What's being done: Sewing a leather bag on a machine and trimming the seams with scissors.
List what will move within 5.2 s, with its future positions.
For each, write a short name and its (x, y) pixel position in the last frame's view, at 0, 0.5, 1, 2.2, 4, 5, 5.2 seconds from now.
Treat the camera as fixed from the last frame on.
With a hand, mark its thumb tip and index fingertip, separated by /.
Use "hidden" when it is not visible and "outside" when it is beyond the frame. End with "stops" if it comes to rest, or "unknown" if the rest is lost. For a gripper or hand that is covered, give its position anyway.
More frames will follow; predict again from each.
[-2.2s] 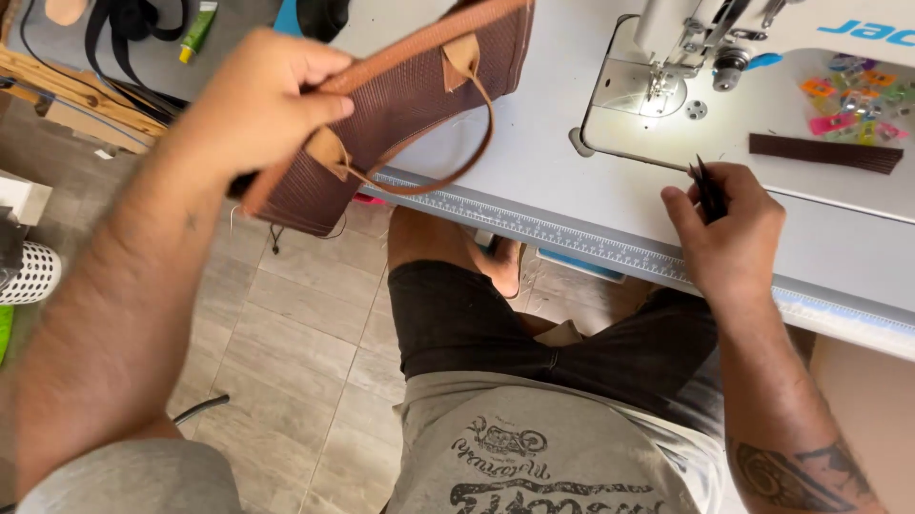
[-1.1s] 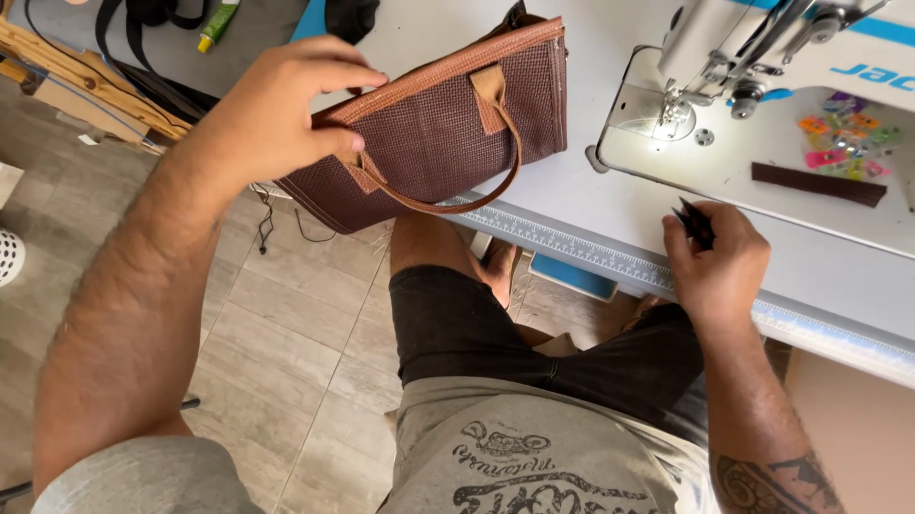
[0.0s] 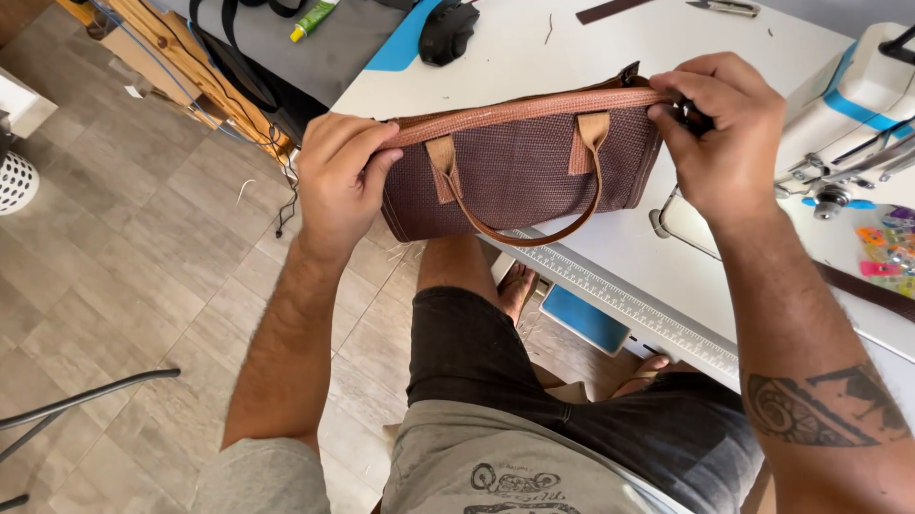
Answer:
black thread snips: (691, 114) (701, 108) (706, 125) (722, 232) (856, 276) (863, 295) (863, 295)
left hand: (402, 140)/(396, 129) (395, 108)/(400, 118) (428, 107)/(436, 110) (547, 137)/(546, 119) (368, 161)/(363, 136) (377, 159)/(368, 139) (379, 173)/(358, 133)
right hand: (653, 101)/(653, 78) (679, 84)/(664, 91) (633, 129)/(659, 90) (673, 211)/(686, 200) (836, 282)/(870, 252) (681, 118)/(680, 120) (699, 148)/(698, 131)

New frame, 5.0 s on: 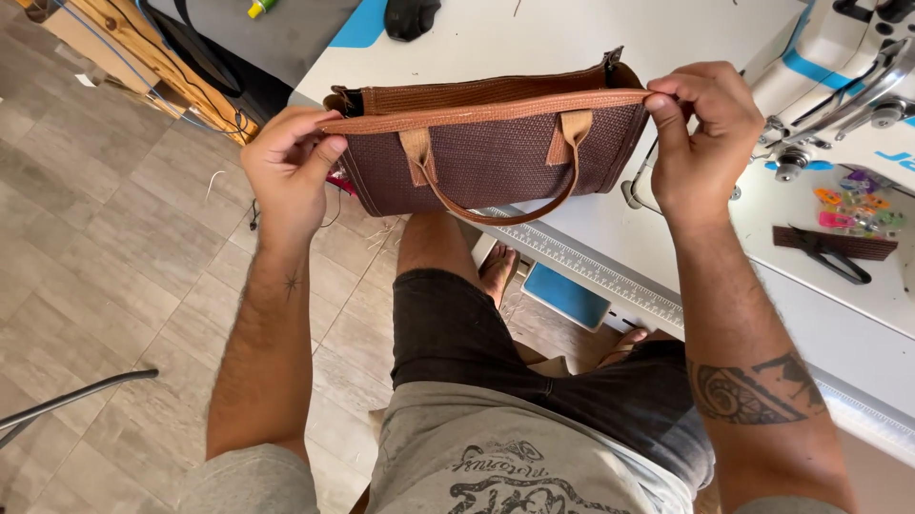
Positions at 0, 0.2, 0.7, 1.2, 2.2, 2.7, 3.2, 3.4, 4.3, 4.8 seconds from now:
brown leather handbag: (495, 143) (492, 138) (488, 141) (488, 141) (488, 141) (288, 135) outside outside outside outside
left hand: (346, 135)/(336, 114) (349, 150)/(325, 108) (369, 178)/(298, 94) (321, 179)/(271, 112) outside/(281, 513) unknown
right hand: (654, 83)/(653, 86) (673, 114)/(671, 97) (628, 193)/(637, 174) (603, 228)/(614, 207) (575, 220)/(580, 206) (160, 94)/(160, 80) unknown

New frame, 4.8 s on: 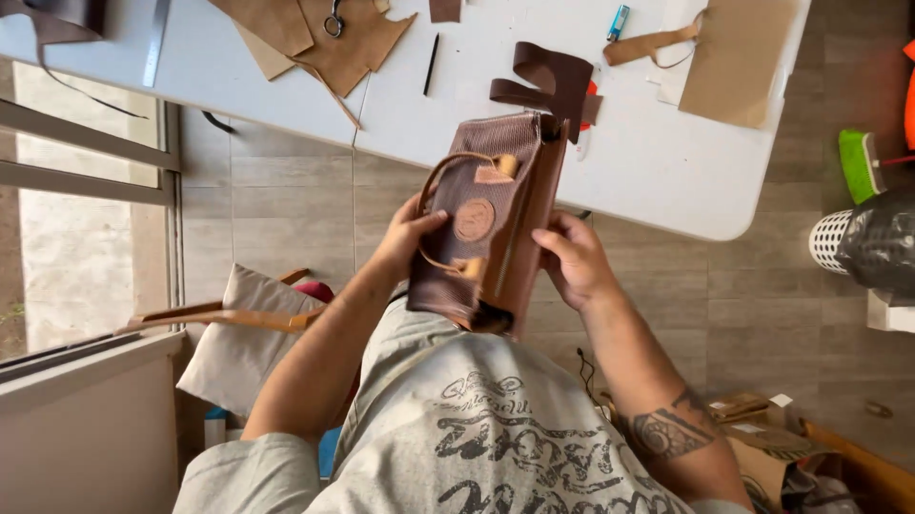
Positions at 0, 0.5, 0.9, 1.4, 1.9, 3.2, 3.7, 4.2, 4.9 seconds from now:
brown leather handbag: (490, 221) (418, 65) (389, 34) (337, 58) (292, 57) outside outside outside outside
large metal scissors: (335, 14) (335, 14) (335, 14) (335, 14) (335, 14) outside (418, 31) (417, 81) (364, 82)
left hand: (452, 215)/(443, 190) (376, 91)/(370, 54) (317, 39)/(306, 2) (277, 49)/(273, 36) (241, 13)/(239, 6) outside outside outside outside
right hand: (535, 234)/(532, 225) (398, 65)/(416, 73) (390, 30)/(406, 42) outside outside outside (384, 32)/(389, 24) (362, 68)/(389, 62) (331, 59)/(350, 38)

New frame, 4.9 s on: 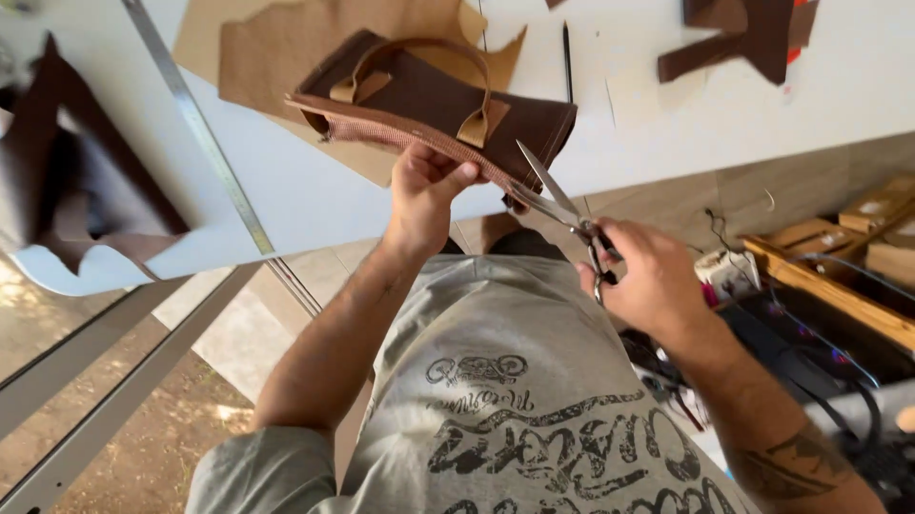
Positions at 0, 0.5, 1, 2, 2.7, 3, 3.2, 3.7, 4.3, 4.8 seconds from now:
brown leather handbag: (433, 114) (478, 128) (477, 118) (558, 155) (469, 114) (440, 123) (427, 119) (410, 106) (364, 111) (337, 88)
large metal scissors: (580, 226) (593, 245) (620, 239) (646, 228) (564, 231) (542, 229) (547, 219) (566, 212) (549, 98) (536, 82)
left hand: (476, 164)/(462, 146) (496, 175)/(480, 164) (505, 162)/(472, 148) (538, 137)/(510, 120) (446, 146)/(438, 135) (415, 181)/(410, 164) (390, 144)/(369, 137) (350, 118)/(335, 87) (334, 56)/(373, 39) (369, 51)/(365, 26)
right hand: (579, 261)/(593, 228) (593, 267)/(611, 240) (606, 268)/(644, 228) (635, 269)/(656, 248) (554, 273)/(548, 255) (537, 266)/(534, 244) (542, 257)/(539, 235) (558, 243)/(555, 223) (544, 134)/(548, 97) (549, 103)/(539, 94)

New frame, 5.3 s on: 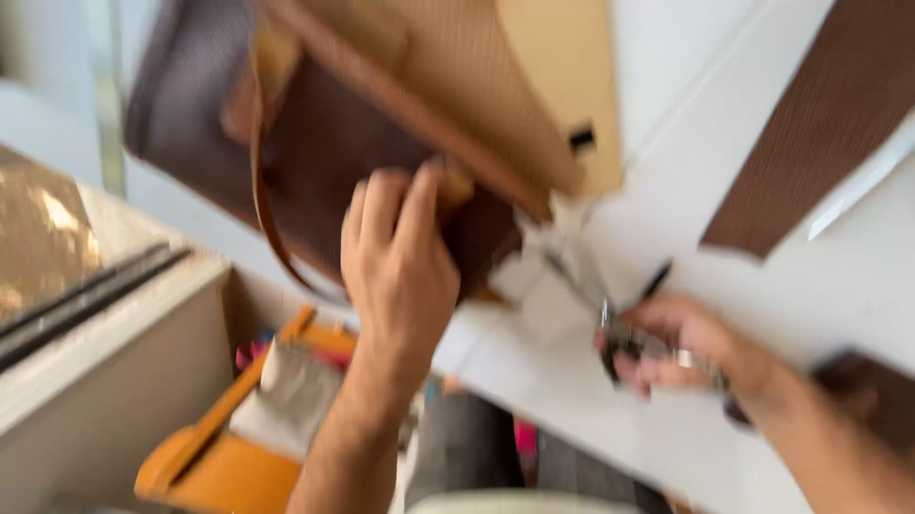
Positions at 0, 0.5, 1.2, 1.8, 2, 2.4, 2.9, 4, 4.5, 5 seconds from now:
brown leather handbag: (336, 143) (327, 167) (322, 197) (326, 208) (323, 212) (322, 214) (320, 225) (331, 230) stops
large metal scissors: (608, 321) (586, 324) (577, 326) (550, 314) (547, 314) (565, 313) (576, 318) (561, 320) (568, 328) (560, 320)
left hand: (416, 204)/(440, 174) (381, 221)/(405, 237) (371, 242)/(385, 263) (364, 253)/(380, 271) (366, 251)/(381, 270) (367, 251)/(387, 266) (358, 253)/(386, 265) (473, 273)/(469, 284) (478, 274)/(474, 285) (480, 276)/(475, 283)
right hand: (634, 374)/(600, 354) (617, 376)/(583, 348) (595, 370)/(566, 343) (567, 360)/(541, 330) (563, 362)/(539, 333) (576, 358)/(559, 332) (582, 361)/(573, 338) (562, 360)/(563, 347) (564, 359)/(580, 345) (558, 365)/(574, 348)

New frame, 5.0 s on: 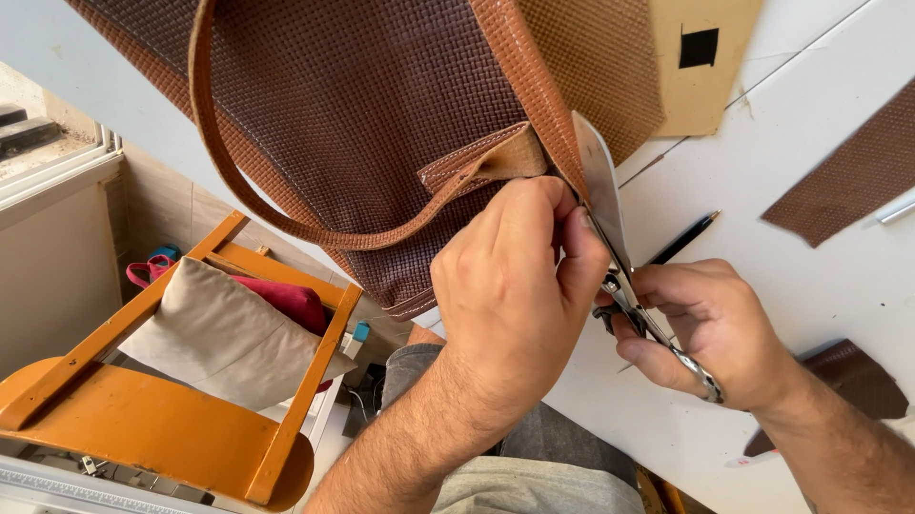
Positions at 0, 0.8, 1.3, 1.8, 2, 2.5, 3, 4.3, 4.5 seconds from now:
brown leather handbag: (365, 93) (368, 98) (363, 79) (376, 39) (363, 36) (363, 36) (368, 292) (645, 256) (673, 268)
large metal scissors: (622, 286) (623, 264) (649, 336) (694, 331) (677, 340) (647, 336) (634, 373) (604, 495) (622, 500)
left hand: (565, 215)/(559, 224) (526, 149)/(532, 151) (514, 108)/(506, 165) (525, 116)/(527, 117) (520, 147)/(524, 123) outside (124, 162)/(39, 171) (584, 419)/(571, 345) (614, 416)/(594, 359)
right hand: (618, 341)/(629, 321) (629, 329)/(605, 298) (641, 386)/(639, 345) (668, 350)/(683, 334) (653, 366)/(670, 335) (631, 374)/(646, 344) (615, 403)/(625, 380) outside/(614, 480) outside/(635, 489)

